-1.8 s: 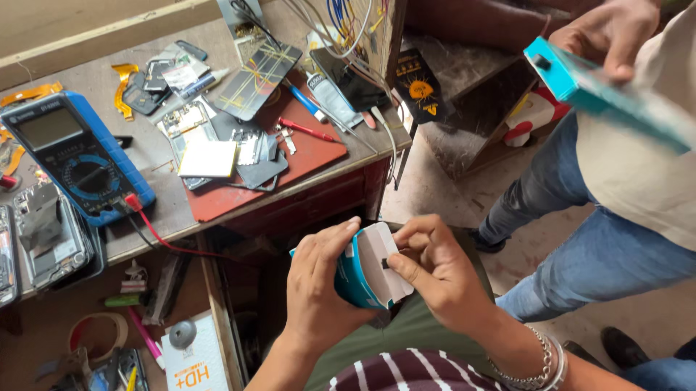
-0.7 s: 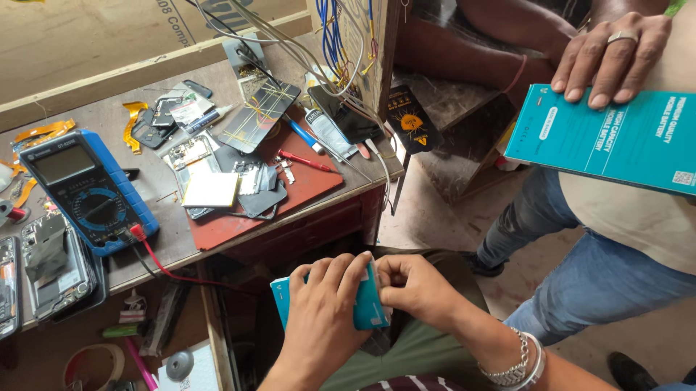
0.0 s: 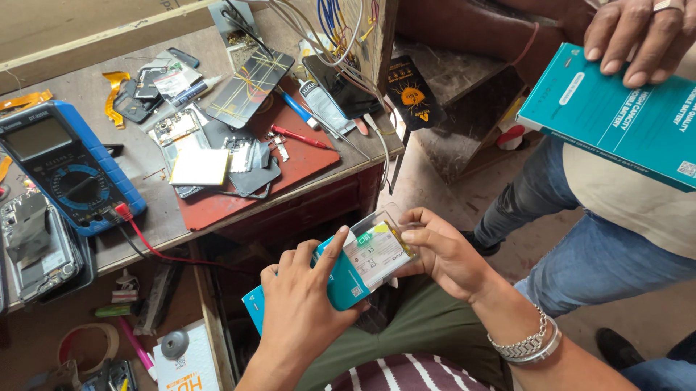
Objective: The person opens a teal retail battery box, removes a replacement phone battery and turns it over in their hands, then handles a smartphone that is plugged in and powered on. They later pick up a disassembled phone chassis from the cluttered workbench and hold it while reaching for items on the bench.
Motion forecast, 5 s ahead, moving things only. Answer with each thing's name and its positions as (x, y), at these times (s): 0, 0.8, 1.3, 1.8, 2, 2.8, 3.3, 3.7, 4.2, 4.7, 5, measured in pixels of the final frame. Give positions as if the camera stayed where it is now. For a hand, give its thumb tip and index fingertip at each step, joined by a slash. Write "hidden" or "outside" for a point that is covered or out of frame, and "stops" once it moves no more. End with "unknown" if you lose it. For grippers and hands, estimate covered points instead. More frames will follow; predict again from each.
teal battery box: (310, 288) (307, 301) (311, 298) (308, 293) (307, 294) (310, 284) (308, 284) (311, 292) (337, 277) (353, 280) (350, 280)
phone battery with green sticker: (376, 252) (382, 267) (394, 254) (428, 211) (434, 208) (469, 195) (439, 203) (367, 255) (356, 261) hidden hidden
clear plastic battery tray: (383, 248) (388, 261) (394, 259) (384, 249) (384, 247) (383, 234) (377, 232) (375, 243) (360, 242) hidden hidden
left hand: (362, 309)/(345, 221) (351, 318)/(352, 232) (357, 318)/(358, 234) (356, 313)/(342, 230) (357, 313)/(339, 229) (358, 303)/(331, 222) (357, 302)/(328, 223) (364, 307)/(333, 227) (372, 299)/(328, 224) (387, 307)/(346, 239) (391, 308)/(340, 249)
right hand: (409, 232)/(399, 221) (392, 283)/(385, 236) (406, 267)/(420, 256) (446, 207)/(439, 199) (449, 197)/(438, 195) (475, 195)/(457, 192) (446, 214)/(455, 176) (379, 257)/(377, 227) (386, 258)/(379, 245) (380, 286)/(361, 255) (379, 287)/(363, 255)

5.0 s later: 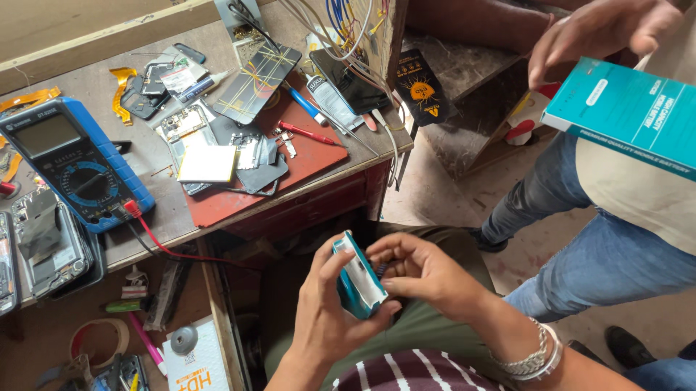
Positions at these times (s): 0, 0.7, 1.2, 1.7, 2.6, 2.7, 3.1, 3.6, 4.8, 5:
teal battery box: (358, 278) (358, 279) (355, 280) (342, 291) (338, 299) (339, 292) (433, 248) (597, 195) (443, 68) (443, 68)
teal battery box: (629, 113) (629, 113) (629, 113) (629, 113) (629, 113) (629, 113) (629, 113) (483, 109) (401, 258) (394, 256)
left hand: (399, 307)/(349, 247) (387, 297)/(344, 247) (382, 299)/(341, 253) (358, 306)/(328, 272) (355, 308)/(325, 275) (365, 296)/(324, 264) (387, 240)/(398, 166) (464, 134)/(452, 119) (332, 240)/(342, 249) (328, 240)/(349, 239)
right hand: (387, 285)/(371, 252) (372, 284)/(370, 262) (364, 278)/(366, 262) (350, 287)/(343, 268) (359, 293)/(356, 268) (375, 273)/(373, 247) (471, 249)/(428, 237) (613, 237)/(571, 222) (455, 237)/(421, 234) (448, 238)/(418, 236)

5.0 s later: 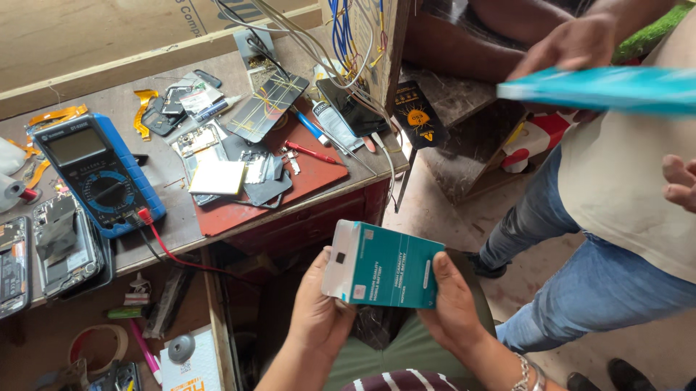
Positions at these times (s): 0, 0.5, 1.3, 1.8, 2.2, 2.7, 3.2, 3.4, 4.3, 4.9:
teal battery box: (388, 266) (358, 268) (324, 278) (321, 288) (331, 311) (327, 316) (327, 316) (329, 314) (347, 300) (330, 299)
white phone battery with yellow edge: hidden hidden hidden hidden (381, 270) (373, 270) (403, 243) (424, 228) (534, 185) (546, 111)
clear plastic battery tray: hidden hidden hidden hidden (388, 259) (379, 258) (375, 254) (375, 256) (371, 252) (370, 237)
left hand: (326, 252)/(347, 252) (381, 290)/(324, 247) (354, 292)/(331, 230) (360, 312)/(349, 239) (364, 332)/(349, 252) (366, 327)/(344, 250) (366, 331)/(340, 252) (366, 329)/(338, 252) (363, 323)/(332, 247) (371, 315)/(325, 247)
right hand: (443, 256)/(413, 253) (373, 307)/(385, 290) (365, 279)/(354, 251) (368, 286)/(367, 277) (416, 231)/(408, 237) (378, 283)/(390, 243) (396, 260)/(410, 250) (436, 226)/(437, 217) (547, 192)/(552, 183) (603, 158)/(632, 148)

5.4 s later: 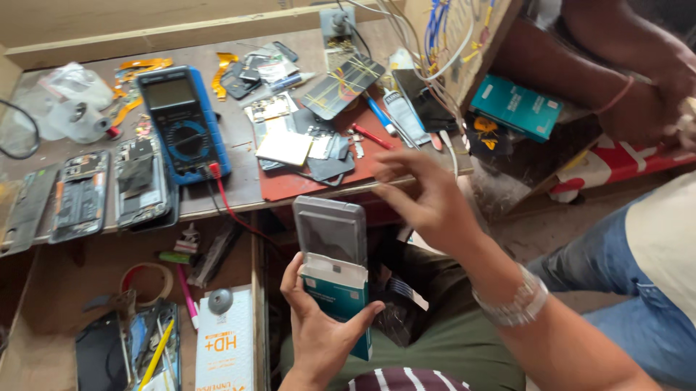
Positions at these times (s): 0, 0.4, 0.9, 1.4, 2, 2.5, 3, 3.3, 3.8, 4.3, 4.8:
teal battery box: (337, 304) (317, 310) (311, 305) (339, 296) (364, 308) (363, 320) (356, 333) (358, 331) (362, 332) (361, 339) (363, 340)
silver phone battery with yellow edge: (285, 147) (285, 147) (286, 142) (404, 210) (380, 263) (368, 283) hidden hidden hidden hidden hidden
clear plastic battery tray: (331, 230) (310, 243) (306, 234) (352, 229) (383, 242) (368, 260) (362, 277) (364, 277) hidden hidden hidden
left hand: (379, 306)/(299, 254) (360, 312)/(276, 269) (352, 304)/(269, 257) (375, 303)/(315, 247) (396, 312)/(346, 249) (396, 322)/(337, 269) (344, 300)/(338, 278) (344, 300)/(337, 276) (357, 311)/(349, 297) (358, 316)/(350, 305) (353, 312)/(348, 308)
right hand: (383, 192)/(383, 164) (293, 175)/(291, 135) (292, 164)/(295, 123) (401, 214)/(412, 189) (380, 262)/(389, 231) (385, 268)/(384, 243) (393, 298)/(376, 268) (392, 286)/(380, 265) (393, 289)/(379, 264) (393, 307)/(390, 297) (397, 295)/(392, 302)

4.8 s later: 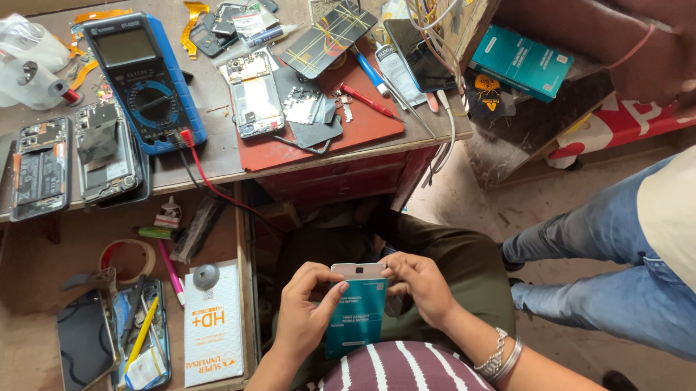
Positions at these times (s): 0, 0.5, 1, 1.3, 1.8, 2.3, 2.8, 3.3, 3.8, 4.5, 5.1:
teal battery box: (356, 312) (353, 313) (355, 316) (354, 318) (364, 265) (339, 252) (364, 250) (351, 243) (326, 228) (325, 234) (366, 172)
left hand: (345, 285)/(340, 281) (336, 276)/(336, 270) (337, 283)/(337, 282) (336, 298)/(335, 285) (380, 305)/(343, 244) (308, 273)/(361, 230) (384, 296)/(349, 237) (315, 256)/(347, 248) (290, 245)/(346, 223) (273, 242)/(343, 220) (338, 191)/(341, 172)
right hand: (390, 267)/(385, 274) (373, 272)/(367, 270) (376, 281)/(370, 278) (379, 309)/(372, 286) (376, 271)/(380, 236) (412, 266)/(410, 256) (400, 267)/(390, 238) (386, 280)/(385, 246) (322, 362)/(323, 265) (388, 160)/(387, 139) (392, 191)/(394, 160)

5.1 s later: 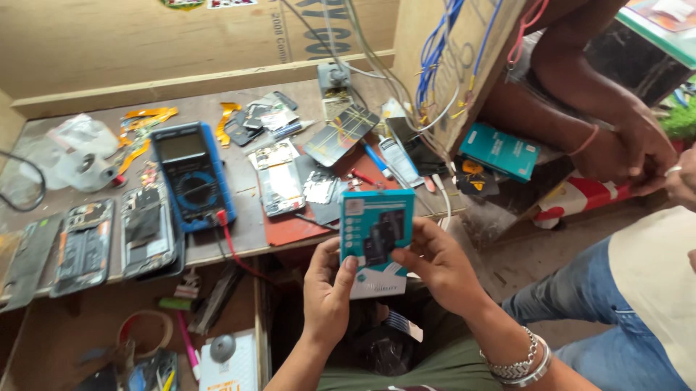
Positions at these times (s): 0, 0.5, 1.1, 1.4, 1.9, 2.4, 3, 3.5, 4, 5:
teal battery box: (375, 241) (490, 170) (465, 152) (460, 145) (464, 150) (466, 150) (458, 147) (457, 147) (458, 147) (455, 220)
black smartphone: (415, 146) (415, 146) (415, 146) (415, 146) (415, 146) (415, 146) (394, 128) (397, 122) (395, 123) (345, 251)
white charging cable: (447, 201) (447, 201) (447, 201) (447, 201) (447, 201) (447, 201) (447, 201) (430, 192) (427, 201) (430, 302)
left hand: (353, 260)/(353, 242) (268, 225)/(260, 214) (269, 228)/(260, 218) (272, 228)/(263, 218) (270, 226)/(262, 219) (273, 220)/(267, 211) (410, 147)/(389, 136) (414, 141)/(400, 130) (395, 133)/(385, 124) (355, 282)/(375, 247)
right hand: (399, 258)/(399, 230) (496, 187)/(515, 168) (468, 168)/(486, 151) (465, 159)/(482, 141) (466, 170)/(482, 151) (465, 179)/(493, 154) (456, 171)/(486, 149) (454, 169)/(481, 148) (454, 170)/(482, 150) (463, 236)/(466, 210)

